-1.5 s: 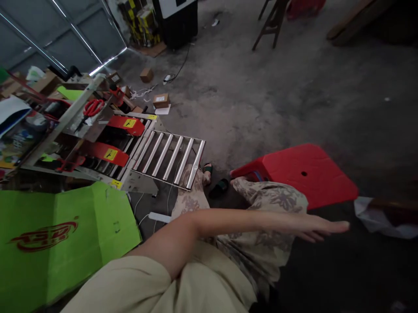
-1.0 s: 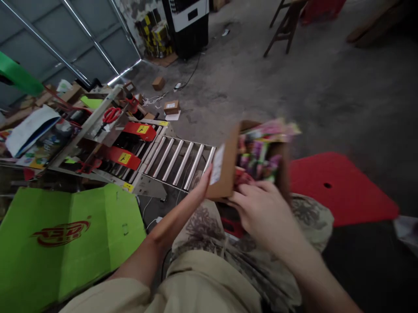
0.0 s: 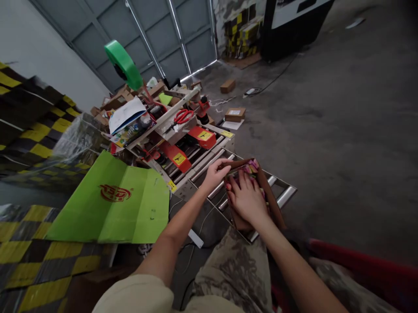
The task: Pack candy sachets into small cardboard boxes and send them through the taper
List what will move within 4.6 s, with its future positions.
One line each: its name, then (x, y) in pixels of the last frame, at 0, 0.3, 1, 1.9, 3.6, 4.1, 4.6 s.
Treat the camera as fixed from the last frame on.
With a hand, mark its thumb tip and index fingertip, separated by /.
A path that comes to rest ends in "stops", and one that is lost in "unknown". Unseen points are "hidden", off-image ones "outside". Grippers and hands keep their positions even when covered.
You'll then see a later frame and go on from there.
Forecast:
small cardboard box of candy sachets: (253, 196) (253, 200) (249, 205) (250, 196) hidden hidden hidden
left hand: (231, 166)/(232, 163) (240, 170)/(235, 176) (259, 186)/(260, 184) (270, 248)/(273, 208) outside unknown
right hand: (230, 188)/(231, 175) (234, 187)/(231, 180) (263, 197)/(267, 181) (275, 215)/(268, 192) unknown

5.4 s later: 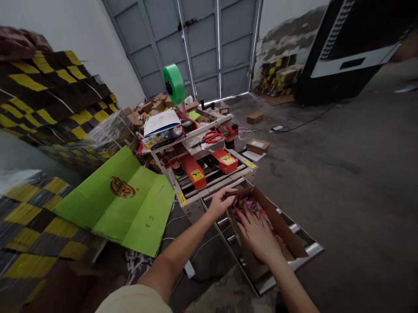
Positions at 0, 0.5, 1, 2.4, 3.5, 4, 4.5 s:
small cardboard box of candy sachets: (263, 231) (255, 231) (253, 228) (220, 165) hidden hidden hidden
left hand: (235, 198)/(236, 194) (252, 205)/(240, 199) (243, 200)/(248, 194) (266, 267)/(263, 243) unknown
right hand: (236, 222)/(234, 209) (263, 230)/(252, 222) (244, 240)/(257, 222) outside unknown

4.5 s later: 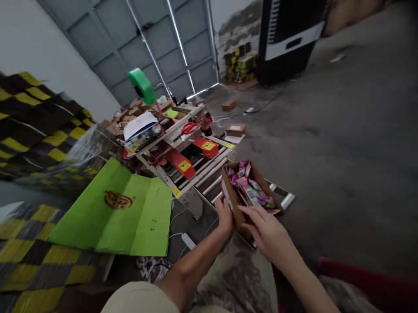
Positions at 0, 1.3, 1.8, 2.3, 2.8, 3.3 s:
left hand: (222, 191)/(223, 189) (239, 175)/(234, 180) (240, 169)/(237, 178) (241, 169)/(237, 176) (239, 168)/(236, 167) (273, 223)/(268, 193)
right hand: (245, 221)/(236, 209) (257, 190)/(246, 183) (252, 195)/(248, 174) (248, 199)/(244, 198) (263, 193)/(268, 180) unknown

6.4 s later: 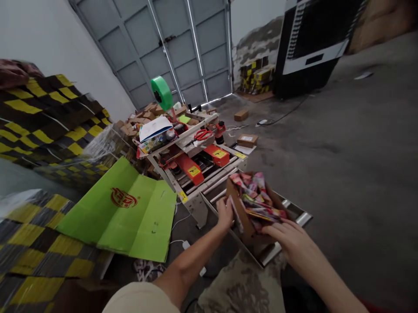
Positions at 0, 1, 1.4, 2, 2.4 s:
small cardboard box of candy sachets: (257, 211) (260, 208) (258, 208) (256, 204) (218, 163)
left hand: (228, 194)/(235, 193) (248, 178)/(239, 189) (239, 173)/(240, 167) (279, 236)/(275, 207) (222, 167)/(220, 153)
right hand: (281, 238)/(261, 235) (243, 198)/(237, 195) (254, 220)/(259, 201) (316, 246)/(317, 241) (324, 276)/(319, 275)

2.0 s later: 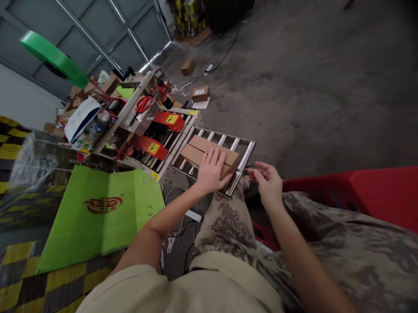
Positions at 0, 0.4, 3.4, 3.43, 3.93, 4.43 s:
small cardboard box of candy sachets: (209, 157) (170, 133) hidden hidden hidden hidden
left hand: (231, 174)/(223, 153) (174, 135)/(167, 122) (203, 169)/(215, 169) (203, 169)/(214, 169) (199, 168)/(207, 166) (200, 166)/(211, 163)
right hand: (254, 169)/(255, 164) (263, 186)/(262, 186) (195, 184)/(208, 179) (196, 183)/(209, 178) (215, 169)/(228, 171) (214, 167)/(221, 160)

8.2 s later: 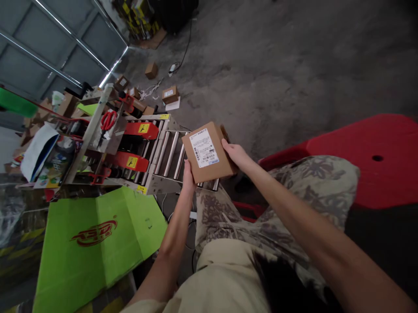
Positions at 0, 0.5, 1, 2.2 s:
small cardboard box of candy sachets: (208, 153) (186, 158) (199, 153) (199, 155)
left hand: (185, 158)/(195, 155) (179, 165)/(169, 156) (211, 163)/(191, 148) (197, 152)/(197, 144)
right hand: (219, 138)/(217, 152) (206, 151)/(202, 154) unknown

